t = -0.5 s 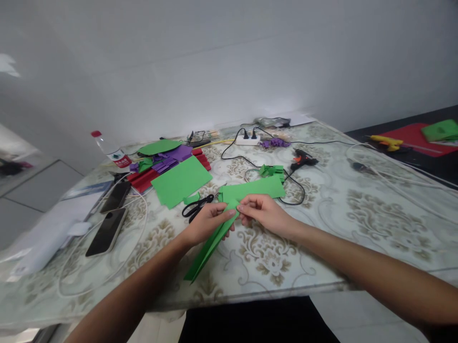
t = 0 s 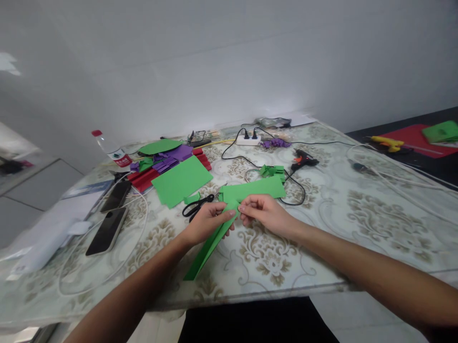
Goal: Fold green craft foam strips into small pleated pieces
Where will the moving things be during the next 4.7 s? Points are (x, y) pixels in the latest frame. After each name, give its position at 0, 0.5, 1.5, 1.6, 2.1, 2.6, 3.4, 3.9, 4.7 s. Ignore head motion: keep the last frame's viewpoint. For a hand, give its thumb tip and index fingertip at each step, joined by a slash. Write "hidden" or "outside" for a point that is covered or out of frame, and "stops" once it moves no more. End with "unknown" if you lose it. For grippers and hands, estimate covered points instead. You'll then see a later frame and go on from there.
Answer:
left hand: (236, 212)/(232, 223) (233, 210)/(224, 217) (236, 212)/(228, 218) stops

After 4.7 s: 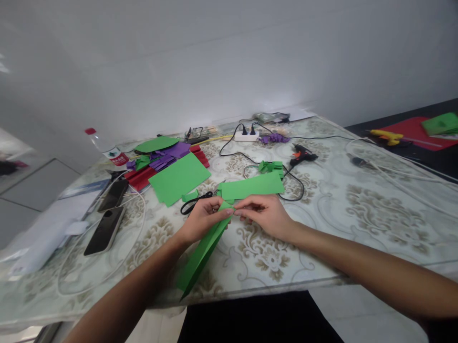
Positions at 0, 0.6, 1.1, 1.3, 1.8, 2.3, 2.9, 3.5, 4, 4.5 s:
bunch of long green foam strips: (208, 243) (208, 243) (210, 252) (212, 251) (211, 248) (214, 239) (222, 225) (229, 209) (229, 209) (225, 216)
right hand: (235, 212)/(235, 209) (234, 211)/(237, 216) (237, 215)/(239, 219) (237, 214)/(239, 217) (236, 211)/(239, 216) (236, 203)/(241, 208) (243, 191)/(246, 198) (245, 185)/(250, 189) (237, 195)/(246, 202) (232, 205)/(240, 213)

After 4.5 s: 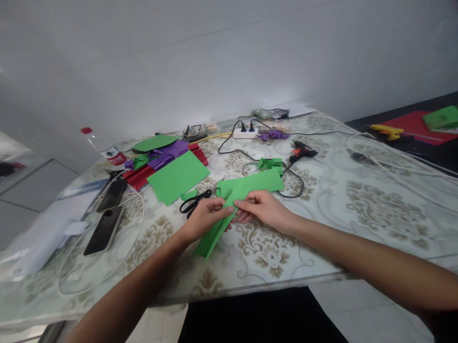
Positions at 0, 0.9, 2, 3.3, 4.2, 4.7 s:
bunch of long green foam strips: (224, 214) (224, 215) (225, 213) (246, 226) (255, 235) (256, 249)
left hand: (235, 209)/(231, 216) (236, 210)/(228, 217) (236, 212)/(233, 217) (232, 203)/(228, 206) (232, 203)/(226, 213) (240, 213)/(231, 222)
right hand: (230, 203)/(239, 211) (229, 207)/(237, 216) (233, 201)/(241, 207) (228, 208)/(227, 216) (230, 205)/(240, 215) (232, 205)/(235, 213)

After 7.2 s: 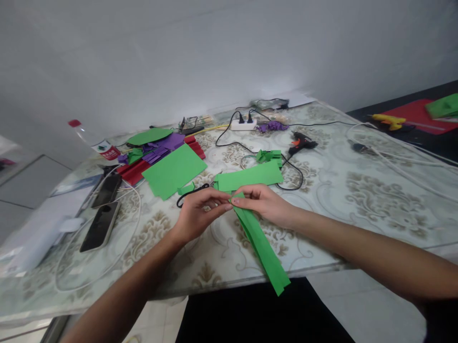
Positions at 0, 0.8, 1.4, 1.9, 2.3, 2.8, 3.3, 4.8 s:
bunch of long green foam strips: (259, 239) (262, 241) (262, 243) (262, 243) (263, 245) (259, 239) (263, 241) (254, 224)
left hand: (231, 207)/(231, 198) (232, 206)/(231, 202) (230, 205)/(230, 203) (223, 196)/(224, 197) (229, 203)/(228, 209) (225, 199)/(222, 207) (230, 201)/(227, 210) (226, 193)/(220, 207)
right hand: (230, 201)/(232, 207) (231, 203)/(231, 208) (230, 204)/(232, 210) (230, 202)/(233, 209) (229, 204)/(233, 211) (230, 204)/(227, 211) (228, 206)/(227, 216) (227, 206)/(226, 216)

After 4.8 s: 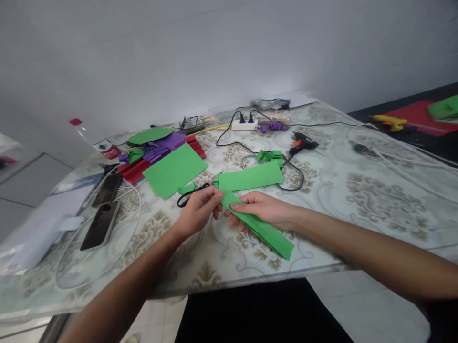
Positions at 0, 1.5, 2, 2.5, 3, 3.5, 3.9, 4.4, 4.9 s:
bunch of long green foam strips: (255, 224) (245, 212) (240, 208) (239, 207) (238, 206) (237, 206) (231, 201) stops

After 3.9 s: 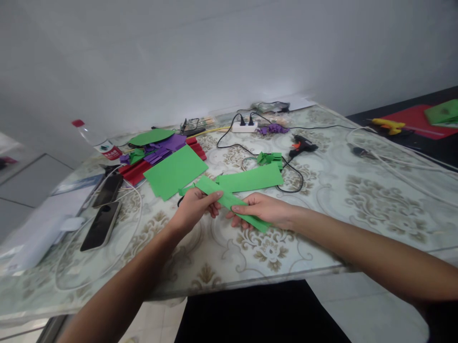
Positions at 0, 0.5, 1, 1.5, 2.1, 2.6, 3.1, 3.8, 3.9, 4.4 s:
bunch of long green foam strips: (231, 202) (229, 201) (228, 201) (227, 199) (223, 198) (224, 194) (228, 197) (231, 204) (225, 199) (224, 197)
left hand: (225, 193)/(220, 208) (230, 197)/(226, 212) (230, 198)/(225, 210) (224, 193)/(221, 208) (230, 200)/(227, 211) (217, 190)/(213, 200) (201, 177)/(198, 185) (204, 180)/(201, 187) (199, 176)/(196, 183) (228, 198)/(225, 207)

